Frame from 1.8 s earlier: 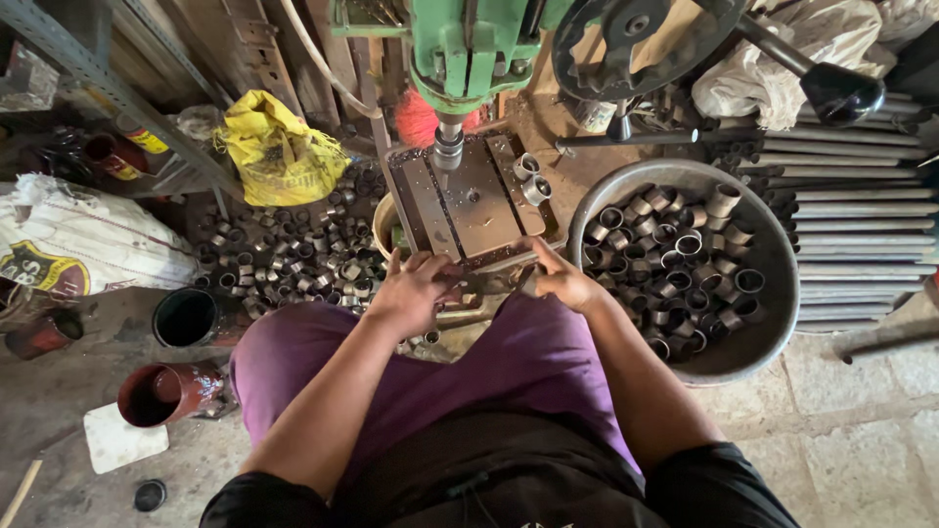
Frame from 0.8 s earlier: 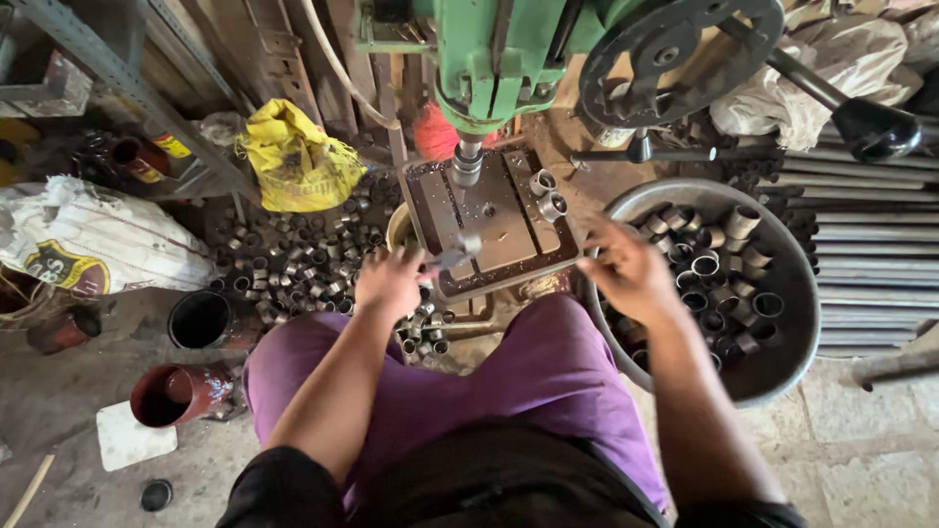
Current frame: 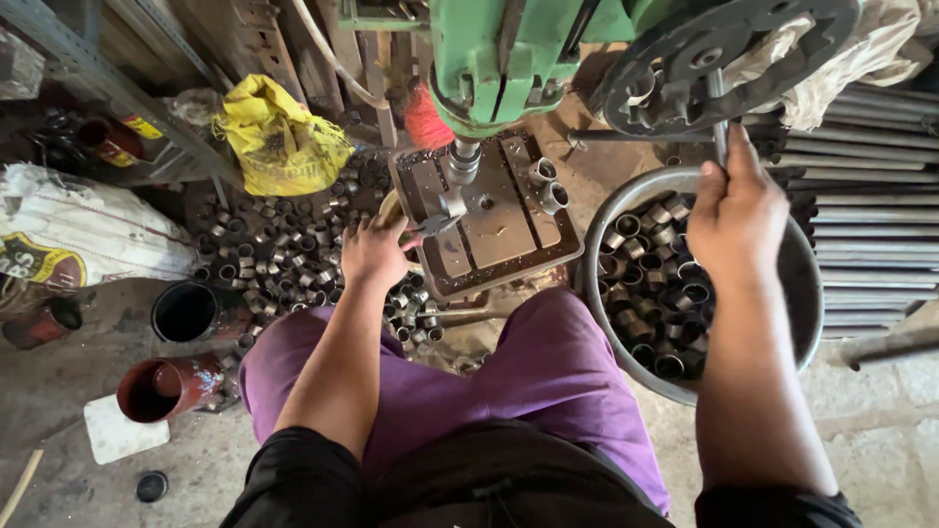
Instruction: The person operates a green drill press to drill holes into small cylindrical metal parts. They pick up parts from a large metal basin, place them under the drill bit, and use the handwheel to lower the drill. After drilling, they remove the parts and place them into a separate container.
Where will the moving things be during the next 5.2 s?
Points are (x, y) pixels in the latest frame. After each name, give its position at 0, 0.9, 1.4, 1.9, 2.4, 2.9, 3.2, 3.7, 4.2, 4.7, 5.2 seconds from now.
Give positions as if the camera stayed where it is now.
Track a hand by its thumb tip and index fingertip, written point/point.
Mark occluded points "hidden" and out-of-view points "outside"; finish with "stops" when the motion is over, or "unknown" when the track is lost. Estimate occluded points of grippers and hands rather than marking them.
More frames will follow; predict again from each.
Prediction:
black handwheel with feed levers: (722, 59) (731, 61) (734, 57) (740, 60) (735, 61) (745, 68) (736, 71) (730, 64) (732, 64) (729, 65) (735, 80)
right hand: (720, 156)/(739, 119) (700, 157)/(703, 148) (691, 150)/(696, 139) (683, 148)/(683, 140) (681, 142)/(679, 151) (704, 81)/(690, 75) (737, 23)/(732, 10) (718, 155)/(715, 145) (716, 142)/(715, 141) (780, 178)/(807, 134) (895, 264)/outside

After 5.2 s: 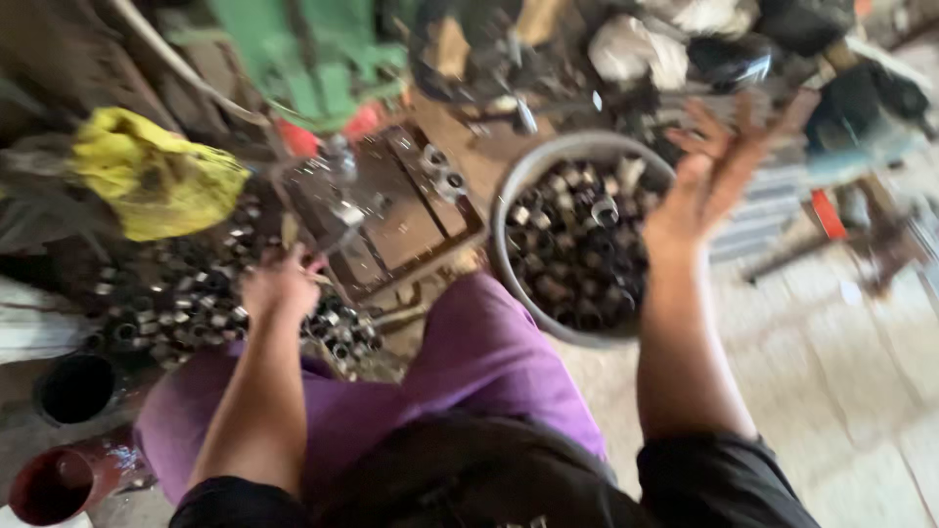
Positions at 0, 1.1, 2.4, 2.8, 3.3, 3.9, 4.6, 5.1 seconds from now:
red-handled pliers: (329, 242) (325, 271) (419, 319) (427, 306) (431, 305) (340, 251) (333, 239) (331, 240)
black handwheel with feed levers: (487, 37) (487, 37) (487, 37) (487, 37) (487, 37) (487, 37) (544, 16) (525, 15)
short metal sleeve: hidden (598, 262) (481, 265) (476, 266) (466, 277) (360, 226) (351, 212) (348, 212)
left hand: (318, 258)/(299, 252) (306, 323)/(312, 299) (410, 351)/(437, 332) (400, 346)/(413, 333) (395, 348)/(409, 336) (322, 278)/(307, 263) (325, 254)/(309, 250) (324, 256)/(305, 253)
right hand: (697, 164)/(789, 115) (587, 273)/(605, 252) (505, 233)/(466, 241) (482, 237)/(462, 252) (464, 248)/(437, 243) (508, 212)/(504, 195) (595, 118)/(589, 107) (549, 108)/(544, 73)

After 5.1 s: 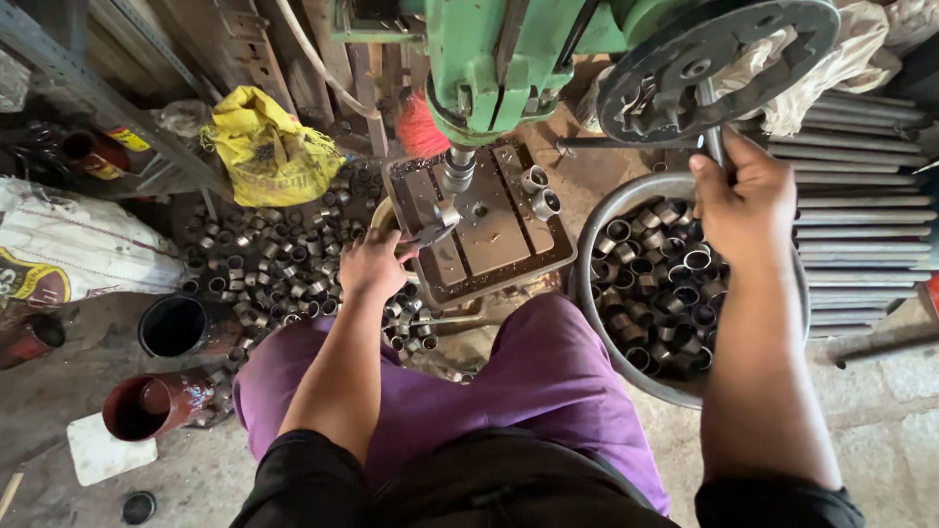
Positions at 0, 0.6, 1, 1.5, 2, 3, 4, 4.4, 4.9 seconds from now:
black handwheel with feed levers: (712, 69) (713, 65) (718, 68) (706, 69) (702, 68) (709, 67) (703, 74) (710, 64) (680, 76)
left hand: (417, 250)/(400, 243) (417, 247)/(399, 243) (418, 249)/(396, 243) (417, 248)/(398, 241) (417, 247)/(397, 239) (418, 243)/(401, 238) (419, 249)/(403, 240) (418, 253)/(397, 246) (389, 273)/(388, 248)
right hand: (693, 159)/(697, 123) (686, 154)/(695, 137) (686, 154)/(695, 139) (678, 150)/(688, 136) (673, 144)/(668, 150) (706, 54)/outside (675, 137)/(675, 141) (831, 187)/(893, 154) (773, 268)/(876, 250)

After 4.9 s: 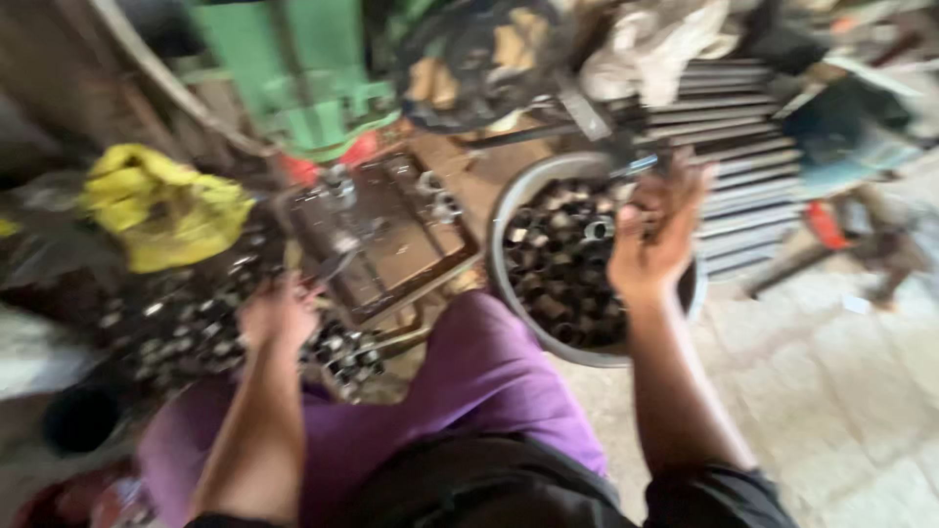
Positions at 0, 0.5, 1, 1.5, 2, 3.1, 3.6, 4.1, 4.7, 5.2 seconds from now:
red-handled pliers: (326, 268) (257, 303) (286, 297) (409, 318) (421, 308) (340, 251) (338, 250) (343, 252) (355, 268) (365, 283)
black handwheel with feed levers: (481, 59) (497, 38) (497, 38) (497, 38) (497, 38) (557, 41) (544, 33) (545, 41) (539, 33) (520, 33)
short metal sleeve: hidden hidden (578, 271) (509, 259) (450, 285) (356, 225) (355, 223) (358, 227) (373, 245) (387, 258)
left hand: (305, 300)/(299, 276) (262, 336)/(221, 302) (273, 340)/(270, 327) (385, 342)/(397, 333) (387, 353)/(404, 340) (329, 270)/(320, 258) (328, 269)/(317, 262) (333, 268)/(314, 260) (331, 293)/(324, 267) (344, 322)/(342, 298)
right hand: (623, 209)/(693, 174) (574, 285)/(583, 279) (569, 263)/(578, 268) (516, 272)/(514, 246) (469, 300)/(456, 281) (678, 61)/(678, 53) (561, 118)/(556, 109) (546, 125)/(548, 122) (548, 129)/(551, 116) (543, 138)/(549, 117)

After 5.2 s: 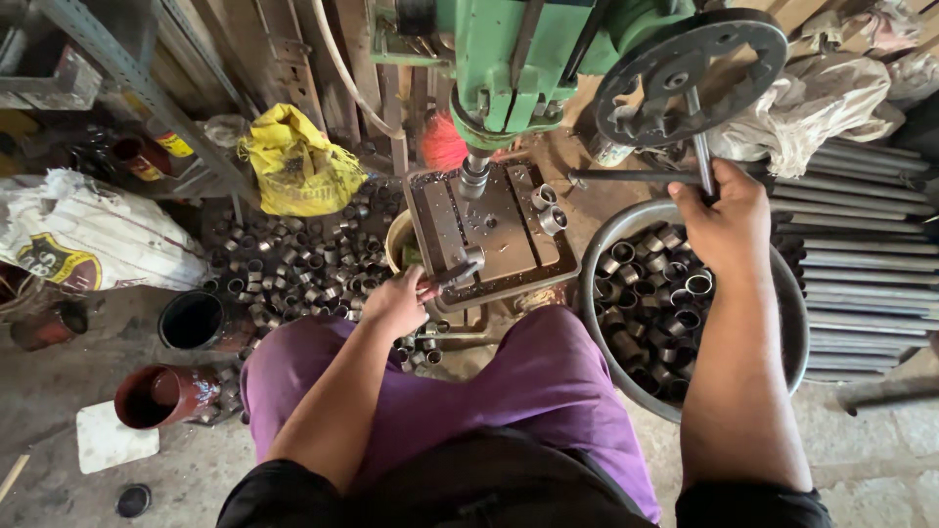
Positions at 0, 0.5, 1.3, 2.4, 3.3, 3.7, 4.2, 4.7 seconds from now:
red-handled pliers: (448, 276) (479, 302) (490, 298) (434, 247) stops
black handwheel with feed levers: (687, 79) (673, 78) (673, 78) (723, 97) (708, 98) (700, 98) (683, 95) (680, 98)
short metal sleeve: (474, 258) (519, 279) (526, 280) (458, 228) (456, 225) stops
left hand: (418, 305)/(422, 283) (454, 337)/(474, 325) (463, 338)/(471, 328) (422, 259)/(413, 242) (422, 255)/(412, 243) (421, 257)/(410, 243) (418, 253)/(409, 225) (419, 251)/(407, 231)
right hand: (675, 185)/(687, 166) (572, 284)/(587, 243) (530, 289)/(533, 275) (689, 169)/(688, 168) (702, 181)/(704, 170) (678, 172)/(684, 173) (672, 171)/(677, 167) (665, 164)/(672, 156)

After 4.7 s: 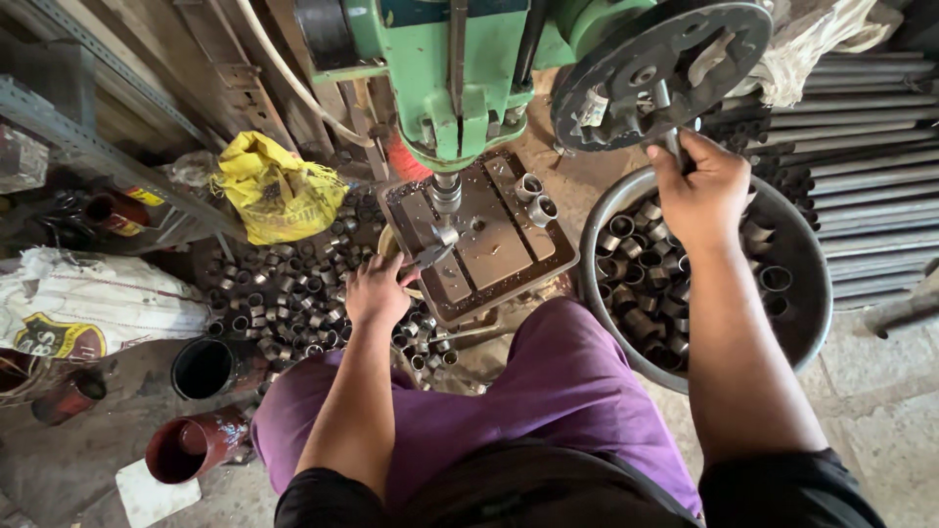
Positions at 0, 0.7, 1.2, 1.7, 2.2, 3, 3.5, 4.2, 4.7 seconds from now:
red-handled pliers: (427, 257) (432, 256) (430, 261) (427, 258) (429, 263) (429, 261) (430, 260) (426, 262) (409, 280)
black handwheel with feed levers: (657, 75) (663, 66) (701, 61) (718, 49) (719, 62) (680, 70) (678, 74) (646, 74) (646, 74)
short metal sleeve: (445, 233) (449, 233) (448, 235) (446, 233) (446, 237) (445, 238) (447, 239) (447, 239) (426, 250)
left hand: (417, 271)/(401, 252) (419, 273)/(403, 258) (422, 276)/(407, 266) (417, 273)/(401, 259) (420, 274)/(403, 264) (414, 279)/(399, 264) (416, 278)/(402, 266) (414, 282)/(399, 268) (393, 308)/(385, 301)
right hand: (653, 145)/(659, 136) (653, 145)/(659, 133) (655, 146)/(661, 138) (686, 125)/(668, 155) outside (688, 142)/(691, 150) (666, 147)/(668, 150) (749, 213)/(933, 167) (716, 304)/(741, 269)

